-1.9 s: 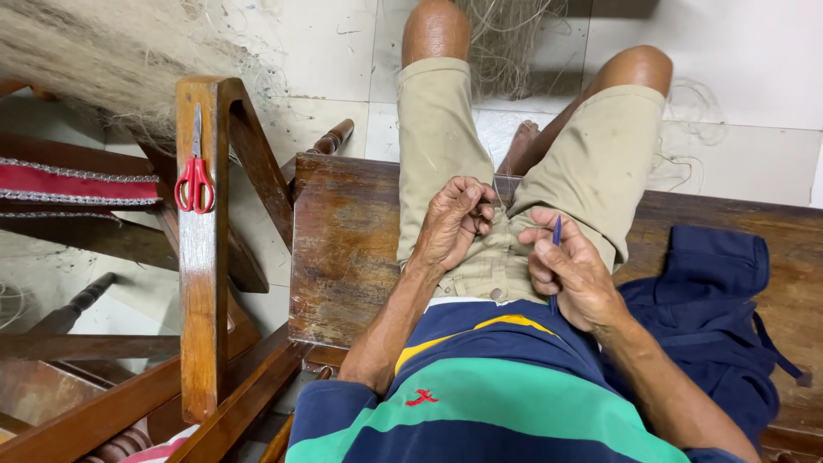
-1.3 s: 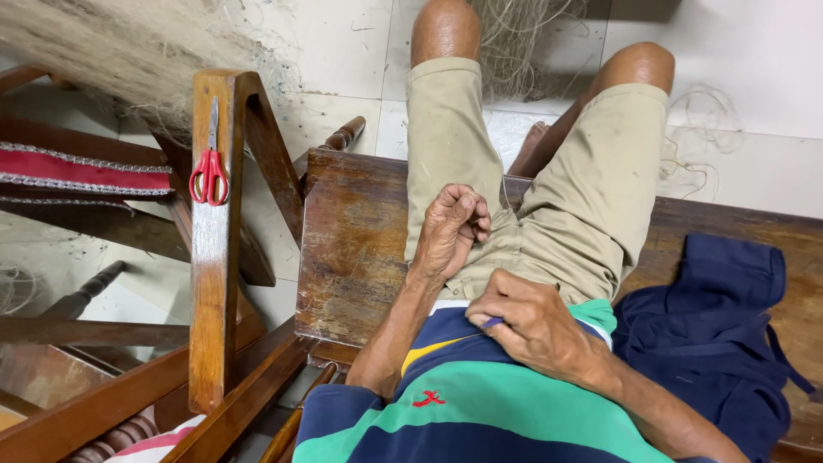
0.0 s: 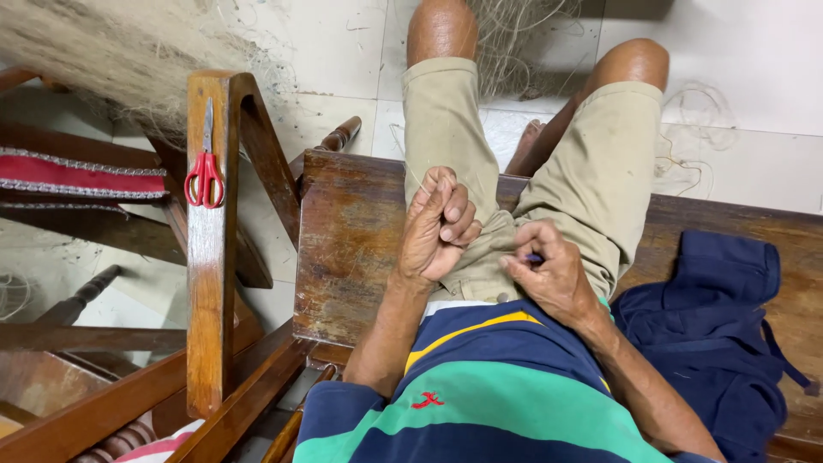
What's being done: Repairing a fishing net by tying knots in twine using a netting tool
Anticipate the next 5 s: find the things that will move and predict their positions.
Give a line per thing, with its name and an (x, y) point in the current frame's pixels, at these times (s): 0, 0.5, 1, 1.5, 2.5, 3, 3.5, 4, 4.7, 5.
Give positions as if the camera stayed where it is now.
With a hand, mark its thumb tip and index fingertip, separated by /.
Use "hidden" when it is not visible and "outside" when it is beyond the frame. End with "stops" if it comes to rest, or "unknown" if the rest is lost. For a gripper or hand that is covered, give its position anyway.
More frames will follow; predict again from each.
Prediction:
blue netting needle: (534, 260) (637, 219) (633, 272) (591, 300) (569, 306) (564, 313) (576, 288) (557, 288) (541, 284) (567, 269)
thin strand of twine: (424, 183) (534, 206) (584, 214) (559, 221) (553, 220) (549, 216) (552, 220) (552, 220) (549, 220) (542, 219)
left hand: (446, 180)/(450, 184) (507, 171)/(510, 176) (547, 176)/(549, 179) (533, 184)/(537, 185) (530, 183)/(534, 181) (535, 190)/(538, 183) (542, 195)/(548, 188) (546, 196)/(552, 190) (547, 197)/(551, 193) (544, 191)/(546, 189)
right hand: (501, 261)/(514, 241) (620, 203)/(613, 192) (612, 256)/(625, 215) (578, 288)/(575, 289) (562, 293)/(573, 299) (553, 291)/(566, 305) (555, 273)/(563, 290) (540, 275)/(551, 289) (525, 276)/(539, 289) (543, 269)/(546, 267)

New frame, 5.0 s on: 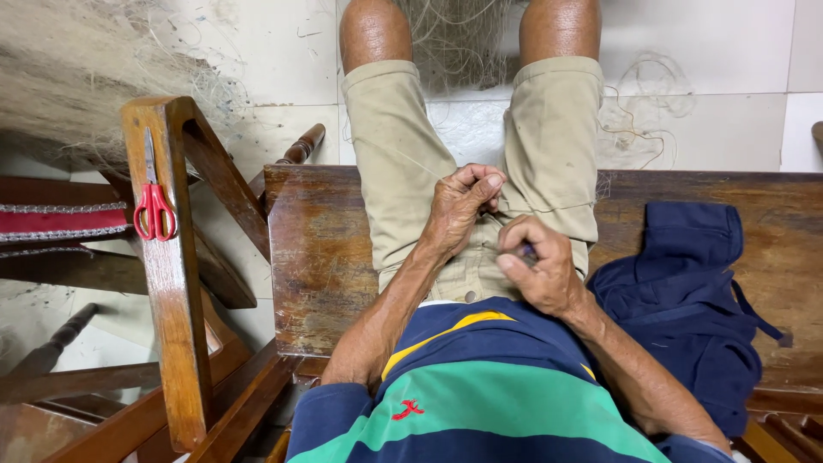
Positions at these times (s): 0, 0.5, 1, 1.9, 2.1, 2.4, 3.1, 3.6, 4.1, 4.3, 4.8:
blue netting needle: (526, 253) (605, 225) (525, 205) (495, 216) (495, 212) (494, 203) (659, 178) (611, 243) (621, 306) (620, 305) (576, 258)
thin strand of twine: (499, 206) (511, 206) (492, 188) (486, 181) (489, 182) (489, 182) (516, 197) (513, 193) (510, 200) (511, 201) (512, 212)
left hand: (499, 177)/(502, 175) (488, 168)/(489, 167) (488, 170)/(488, 168) (488, 171)/(487, 168) (487, 173)/(485, 170) (489, 178)/(490, 176) (485, 181)/(487, 180) (481, 176)/(482, 175) (487, 177)/(488, 178) (491, 180)/(493, 181) (497, 192)/(499, 188)
right hand: (501, 256)/(506, 253) (595, 212)/(576, 203) (529, 196)/(520, 196) (496, 187)/(495, 188) (494, 180)/(509, 167) (495, 173)/(499, 163) (688, 156)/(682, 154) (595, 247)/(591, 243) (591, 305)/(571, 312) (589, 303)/(571, 305) (551, 251)/(550, 230)

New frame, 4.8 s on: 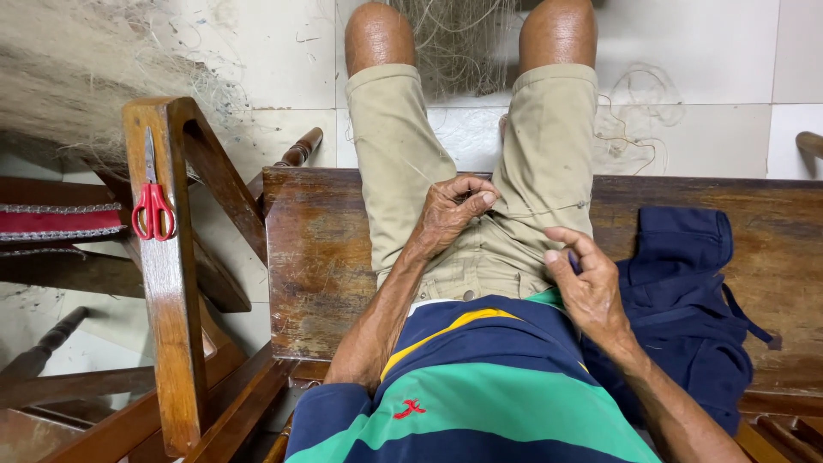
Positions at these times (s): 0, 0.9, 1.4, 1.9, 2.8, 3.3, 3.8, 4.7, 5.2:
blue netting needle: (574, 260) (542, 283) (544, 286) (557, 296) (554, 302) (540, 300) (541, 300) (554, 297) (553, 296)
thin strand of twine: (511, 215) (505, 217) (509, 217) (512, 217) (514, 216) (520, 219) (533, 226) (522, 217) (518, 218)
left hand: (496, 195)/(497, 191) (471, 192)/(490, 190) (490, 207)/(498, 198) (495, 209)/(500, 200) (501, 215)/(505, 207) (503, 205)/(513, 204) (531, 220)/(530, 212) (509, 195)/(515, 190) (504, 201)/(500, 203)
right hand: (549, 253)/(547, 233) (521, 275)/(525, 288) (526, 280)/(537, 293) (540, 290)/(559, 304) (542, 298)/(562, 306) (535, 306)/(563, 301) (536, 308)/(564, 302) (539, 292)/(562, 302) (542, 293)/(562, 301)

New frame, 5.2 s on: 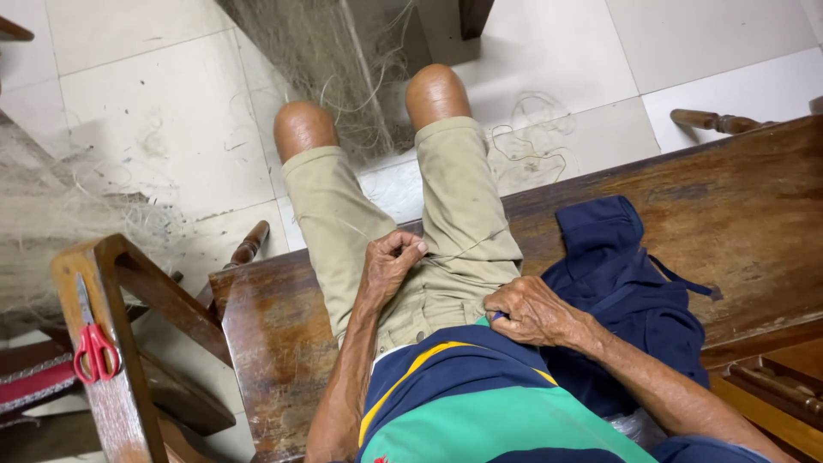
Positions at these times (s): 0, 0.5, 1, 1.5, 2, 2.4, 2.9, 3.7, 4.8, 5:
blue netting needle: (498, 316) (527, 275) (524, 242) (488, 228) (447, 257) (447, 263) (441, 258) (448, 250) (441, 265) (440, 263)
thin strand of twine: (444, 256) (441, 261) (431, 258) (409, 263) (390, 256) (401, 260) (405, 263) (412, 258) stops
left hand: (426, 245)/(424, 248) (414, 234)/(410, 242) (371, 222)/(384, 215) (340, 228)/(368, 210) (324, 225)/(356, 199) (334, 227)/(364, 203) (339, 228)/(373, 204) (358, 233)/(384, 219) (403, 262)/(407, 256) (404, 262)/(408, 257)
right hand: (486, 317)/(508, 318) (510, 273)/(522, 282) (500, 241)/(498, 237) (464, 243)/(464, 216) (423, 287)/(423, 248) (424, 284)/(426, 258) (422, 270)/(419, 263) (426, 249)/(428, 254) (417, 256)/(420, 261) (415, 256)/(420, 260)

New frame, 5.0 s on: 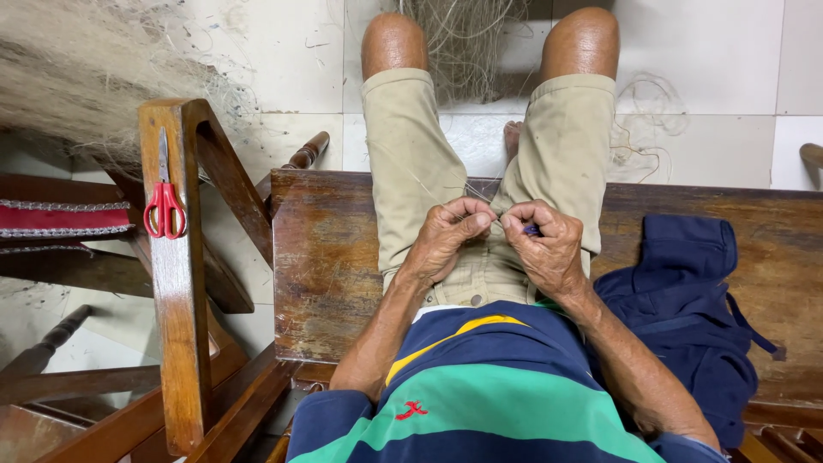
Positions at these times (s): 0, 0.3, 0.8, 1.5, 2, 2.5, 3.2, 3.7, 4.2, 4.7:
blue netting needle: (531, 230) (533, 233) (527, 233) (510, 218) (512, 224) (506, 222) (518, 213) (543, 206) (541, 234) (560, 234)
left hand: (488, 217)/(491, 213) (487, 220)/(492, 216) (488, 219)/(491, 219) (483, 214)/(486, 211) (484, 211)/(486, 208) (486, 212)/(487, 212) (489, 211)/(488, 210) (485, 206)/(486, 205) (468, 199)/(471, 202) (468, 210)/(469, 212)
right hand: (506, 214)/(509, 221) (506, 218)/(508, 224) (501, 221)/(503, 226) (505, 220)/(500, 213) (498, 225)/(504, 216) (498, 223)/(504, 208) (514, 209)/(519, 203) (583, 194)/(579, 194) (570, 202)/(561, 208) (556, 204)/(551, 204)

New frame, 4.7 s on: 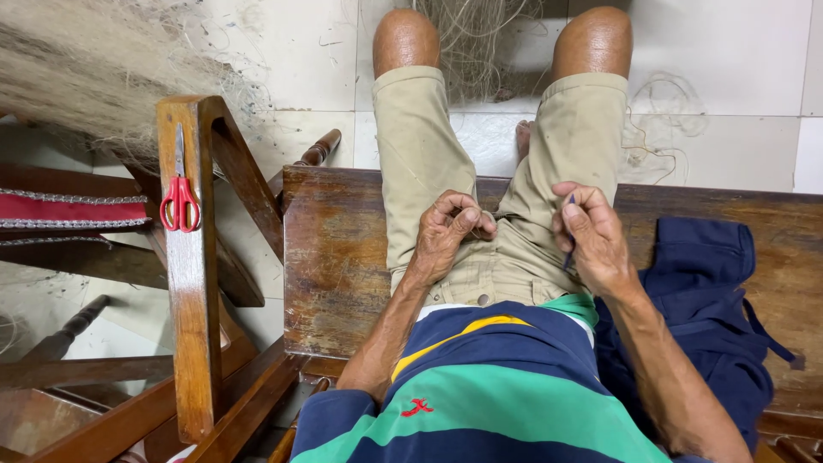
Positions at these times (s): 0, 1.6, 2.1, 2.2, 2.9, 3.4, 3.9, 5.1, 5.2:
blue netting needle: (570, 234) hidden hidden hidden (604, 229) (507, 224) (605, 227) (492, 156) (491, 158)
thin strand of twine: (517, 221) (610, 234) (590, 234) (601, 233) (494, 222) (469, 225) (507, 220) (477, 230) (477, 230)
left hand: (477, 208)/(478, 210) (457, 214)/(460, 212) (458, 212)/(460, 210) (456, 210)/(457, 207) (450, 207)/(453, 203) (449, 201)/(453, 196) (477, 205)/(483, 203) (465, 206)/(471, 204) (465, 206)/(472, 204)

